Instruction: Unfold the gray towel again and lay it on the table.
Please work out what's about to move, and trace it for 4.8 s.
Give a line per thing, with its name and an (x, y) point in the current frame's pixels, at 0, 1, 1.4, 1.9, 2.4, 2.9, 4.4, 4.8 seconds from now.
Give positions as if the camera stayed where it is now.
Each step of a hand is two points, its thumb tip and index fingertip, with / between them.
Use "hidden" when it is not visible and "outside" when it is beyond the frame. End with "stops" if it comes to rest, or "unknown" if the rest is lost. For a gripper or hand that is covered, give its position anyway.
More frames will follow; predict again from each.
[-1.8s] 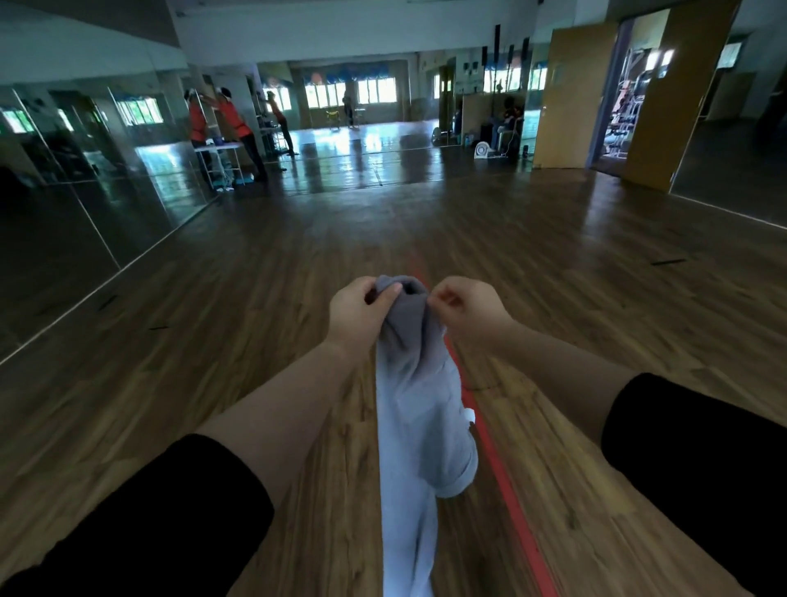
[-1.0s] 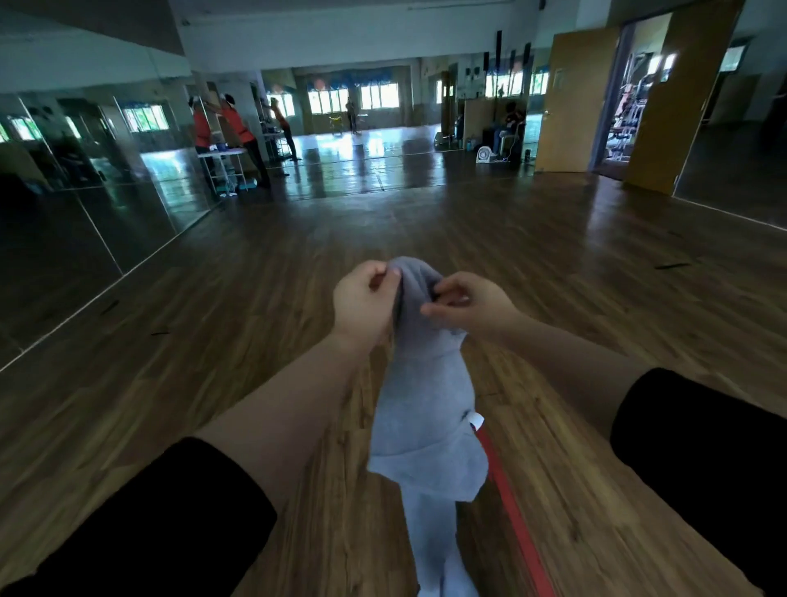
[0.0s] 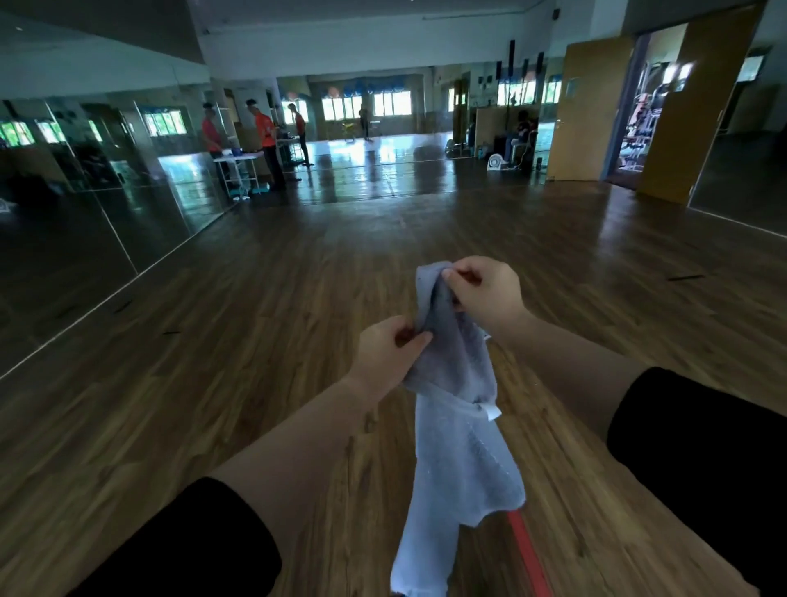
gray towel: (453, 425) (432, 430) (442, 408) (442, 387) (501, 361) (582, 303) outside hidden
left hand: (431, 332)/(419, 345) (421, 316)/(417, 312) (394, 295)/(398, 306) (428, 268)/(407, 277) (412, 221)/(405, 239) (541, 126)/(537, 143) outside unknown
right hand: (448, 272)/(448, 280) (436, 279)/(434, 288) (460, 267)/(463, 277) (518, 210)/(511, 212) (632, 197)/(616, 199) (779, 150)/(758, 157) outside unknown

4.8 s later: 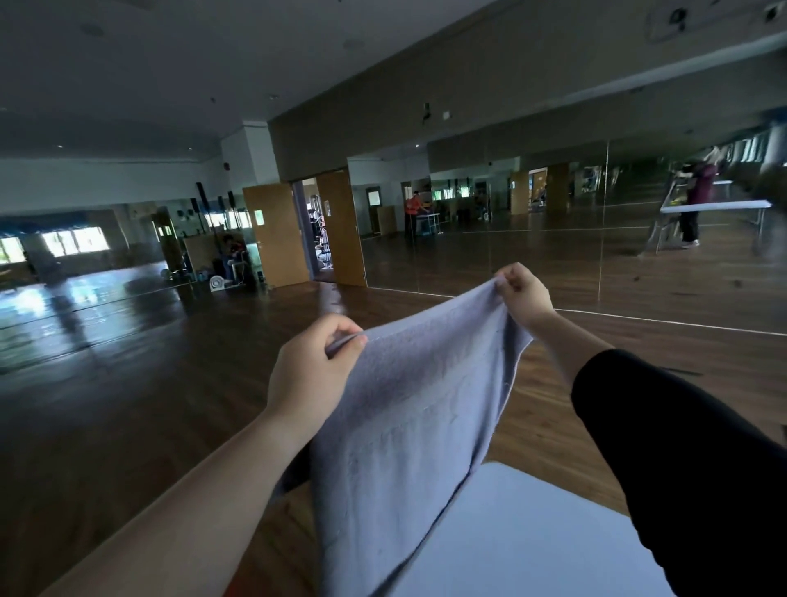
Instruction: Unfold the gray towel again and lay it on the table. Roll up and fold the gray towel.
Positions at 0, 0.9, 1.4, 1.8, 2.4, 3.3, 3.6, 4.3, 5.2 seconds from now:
gray towel: (400, 431) outside hidden hidden hidden hidden hidden hidden outside
left hand: (364, 338)/(364, 340) outside unknown
right hand: (500, 279)/(496, 282) outside outside outside unknown

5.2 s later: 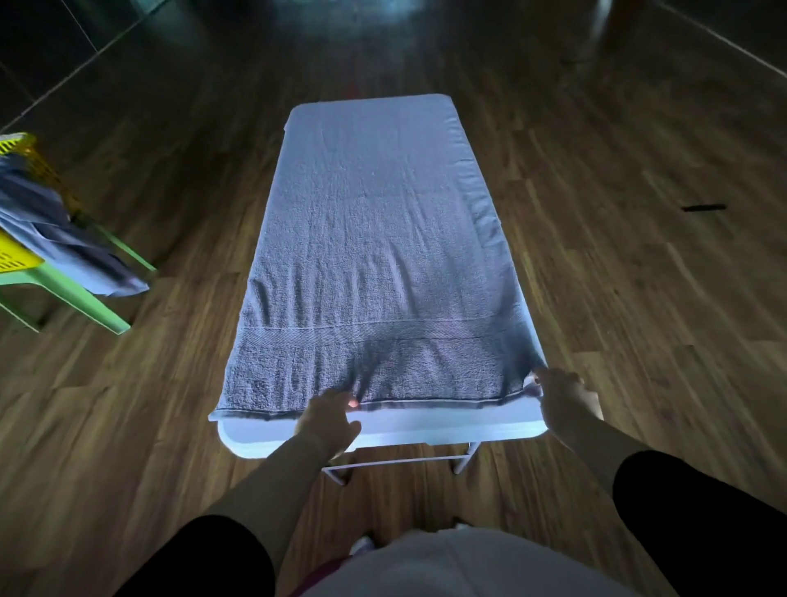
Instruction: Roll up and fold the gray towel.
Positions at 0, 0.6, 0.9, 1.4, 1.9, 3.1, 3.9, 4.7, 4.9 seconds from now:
gray towel: (375, 240) (381, 239) (382, 242) (383, 248) (382, 246) (389, 243) (350, 251) (355, 244) (360, 245)
left hand: (359, 416)/(355, 396) (360, 432)/(354, 403) (359, 430)/(350, 404) (354, 433)/(350, 422) (386, 420)/(393, 402) (372, 441)/(375, 406) (210, 427)/(224, 419) (294, 431)/(307, 403) (284, 427)/(300, 406)
right hand: (545, 386)/(533, 378) (550, 393)/(549, 388) (522, 426)/(517, 388) (542, 442)/(537, 435) (530, 404)/(530, 401) (448, 425)/(421, 408) (404, 444)/(394, 414) (412, 444)/(403, 406) (438, 423)/(433, 408)

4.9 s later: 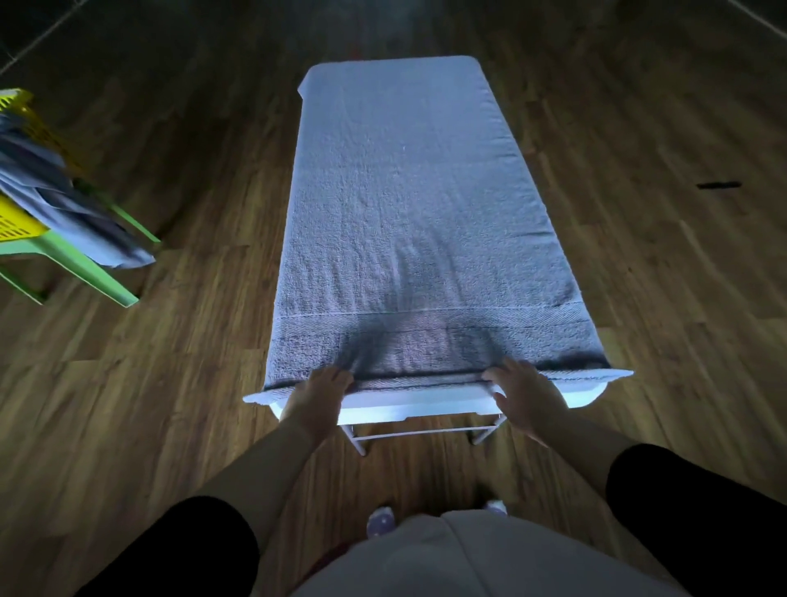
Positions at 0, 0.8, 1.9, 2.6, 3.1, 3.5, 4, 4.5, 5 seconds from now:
gray towel: (412, 212) (424, 204) (438, 206) (410, 209) (399, 210) (406, 199) (414, 192) (420, 188) (415, 181)
left hand: (335, 398)/(349, 377) (426, 384)/(425, 357) (425, 393)/(424, 355) (268, 378)/(273, 356) (326, 378)/(332, 361) (309, 349)/(308, 348) (334, 349)/(321, 334) (337, 324)/(334, 321) (313, 325)/(313, 313)
right hand: (493, 394)/(486, 379) (519, 373)/(505, 357) (525, 359)/(507, 353) (446, 379)/(432, 357) (474, 383)/(468, 356) (537, 347)/(537, 338) (537, 357)/(538, 335) (560, 314)/(551, 311) (560, 310)/(549, 299)

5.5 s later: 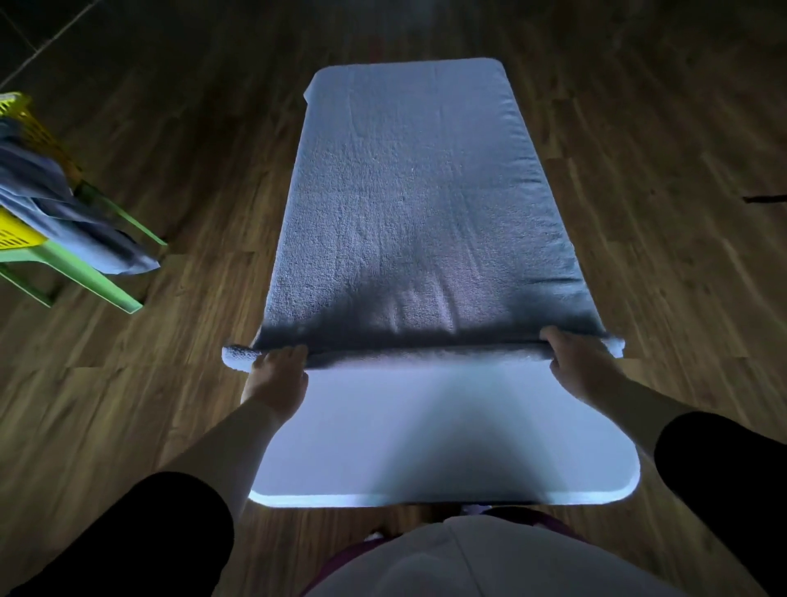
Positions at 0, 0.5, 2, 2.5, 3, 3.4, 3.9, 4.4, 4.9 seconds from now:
gray towel: (416, 219) (417, 222) (417, 223) (419, 234) (421, 230) (420, 226) (419, 238) stops
left hand: (296, 368)/(302, 360) (313, 378)/(307, 365) (330, 367)/(320, 339) (322, 362)/(318, 357) (339, 368)/(328, 365) (322, 339)/(319, 337) (335, 358)/(320, 357) (320, 354)/(320, 336) (334, 361)/(322, 333)
right hand: (561, 359)/(549, 346) (551, 359)/(553, 355) (537, 365)/(544, 340) (553, 358)/(568, 358) (552, 360)/(561, 355) (550, 335)/(551, 330) (543, 374)/(558, 372) (538, 360)/(540, 341) (544, 338)/(543, 323)

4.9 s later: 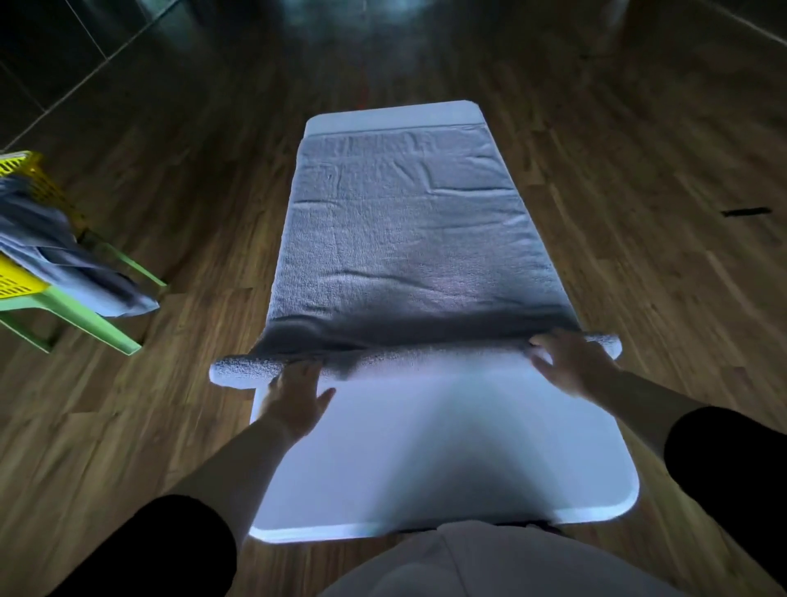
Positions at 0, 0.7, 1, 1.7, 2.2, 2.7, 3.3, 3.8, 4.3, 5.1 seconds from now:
gray towel: (408, 271) (410, 285) (410, 288) (409, 299) (409, 303) (409, 311) (419, 317) (424, 325) (415, 326) (416, 327)
left hand: (330, 389)/(318, 363) (334, 374)/(325, 363) (335, 386)/(325, 374) (343, 383)/(318, 381) (332, 390)/(328, 366) (341, 394)/(328, 364) (359, 383)/(362, 354) (369, 389)/(367, 372) (342, 398)/(335, 378) (348, 383)/(333, 362)
right hand: (532, 355)/(531, 341) (533, 353)/(534, 338) (533, 371)/(534, 362) (533, 370)/(539, 370) (527, 364)/(525, 355) (517, 374)/(520, 342) (567, 369)/(567, 366) (580, 385)/(578, 384) (550, 375)/(540, 361) (535, 372)/(538, 347)

